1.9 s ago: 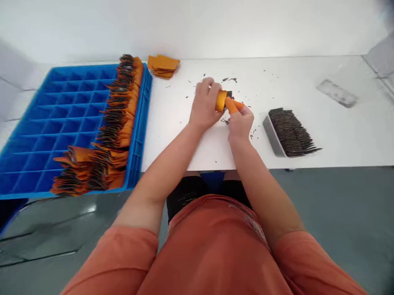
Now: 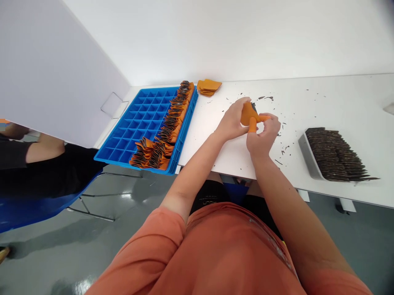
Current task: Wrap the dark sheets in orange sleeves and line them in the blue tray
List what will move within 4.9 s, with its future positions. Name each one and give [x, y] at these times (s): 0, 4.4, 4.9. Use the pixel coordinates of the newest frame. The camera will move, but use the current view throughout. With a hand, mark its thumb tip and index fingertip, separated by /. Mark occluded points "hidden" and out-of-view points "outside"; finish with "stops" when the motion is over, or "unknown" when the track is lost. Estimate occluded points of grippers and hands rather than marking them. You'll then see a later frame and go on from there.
orange sleeve: [248, 114] [151, 140] [151, 137]
left hand: [254, 126]/[254, 101] [154, 141]/[156, 136] [155, 137]/[156, 134]

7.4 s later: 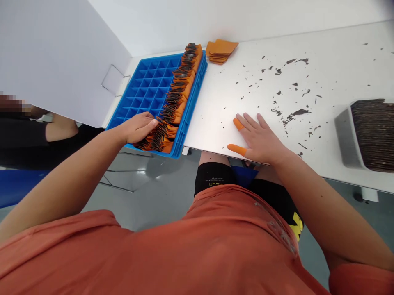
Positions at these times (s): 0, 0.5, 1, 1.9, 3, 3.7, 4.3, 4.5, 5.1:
orange sleeve: hidden hidden hidden hidden [223, 39] [238, 50] [273, 105] [268, 108] [261, 104]
right hand: [228, 146]/[232, 120] [227, 145]/[231, 120] [226, 142]/[230, 121] [227, 136]/[230, 120] [233, 129]/[236, 115] [238, 126]/[236, 117] [270, 100]/[274, 110] [265, 95]/[280, 116] [268, 100]/[264, 112]

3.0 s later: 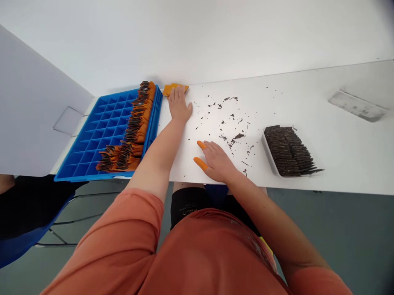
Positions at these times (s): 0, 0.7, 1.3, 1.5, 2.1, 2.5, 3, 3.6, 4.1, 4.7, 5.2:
orange sleeve: [176, 88] [188, 97] [216, 138] [213, 141] [208, 138] [209, 138] [212, 139] [210, 139] [212, 139] stops
left hand: [194, 104]/[184, 89] [182, 96]/[183, 97] [211, 140]/[210, 125] [220, 156]/[221, 126] [215, 143]/[214, 129] [214, 141]/[213, 134] [217, 145]/[217, 133] [224, 147]/[213, 137] [222, 147]/[213, 138] stops
right hand: [193, 160]/[196, 145] [197, 156]/[196, 147] [215, 134]/[220, 141] [209, 132]/[225, 145] [210, 136]/[214, 143] [211, 143]/[211, 137] [213, 142]/[220, 144] [282, 117]/[281, 119] [290, 128]/[284, 128] [289, 125]/[284, 126] [287, 125]/[294, 130]

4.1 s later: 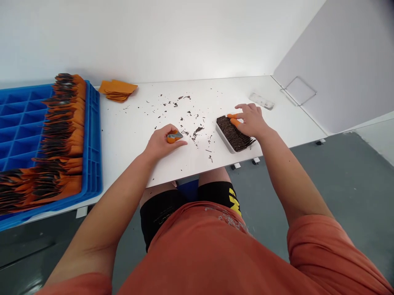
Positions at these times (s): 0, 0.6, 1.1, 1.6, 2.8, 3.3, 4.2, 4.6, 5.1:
orange sleeve: [174, 137] [175, 138] [176, 138] [173, 138] [174, 139] [177, 144] [177, 139] [186, 138] [10, 151]
dark sheet: hidden hidden hidden [239, 122] hidden [180, 142] hidden hidden hidden
left hand: [186, 143]/[175, 137] [187, 144]/[177, 139] [186, 145]/[177, 139] [185, 143]/[177, 139] [187, 149]/[179, 133] [187, 155]/[186, 141] [183, 142]/[182, 139] [183, 139]/[184, 141] [0, 145]/outside

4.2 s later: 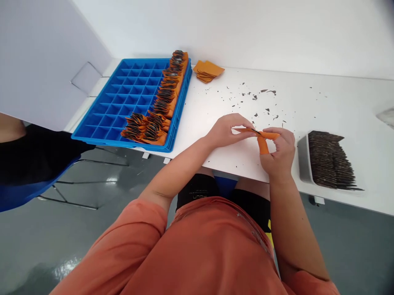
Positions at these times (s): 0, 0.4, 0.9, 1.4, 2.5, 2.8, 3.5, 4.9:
orange sleeve: [247, 130] [257, 133] [144, 96] [140, 111] [137, 121] hidden hidden hidden
left hand: [257, 136]/[254, 132] [254, 133]/[252, 135] [145, 90]/[133, 94] [142, 107]/[135, 110] [143, 120]/[143, 119] [152, 123]/[149, 126] [151, 127]/[149, 128] [145, 124]/[137, 134]
right hand: [261, 139]/[260, 136] [260, 138]/[262, 136] [257, 142]/[264, 129] [253, 144]/[260, 132] [246, 149]/[251, 134] [245, 150]/[249, 135] [243, 150]/[245, 138] [241, 152]/[243, 148]

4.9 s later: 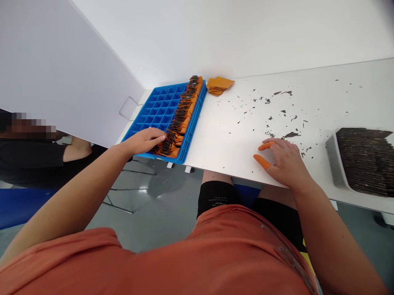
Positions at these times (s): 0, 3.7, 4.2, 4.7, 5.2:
left hand: [168, 137]/[162, 145] [160, 130]/[159, 132] [162, 131]/[158, 132] [154, 122]/[146, 118] [247, 103]/[235, 83]
right hand: [258, 156]/[260, 152] [258, 153]/[260, 143] [257, 153]/[258, 145] [257, 152]/[258, 143] [260, 149]/[275, 119]

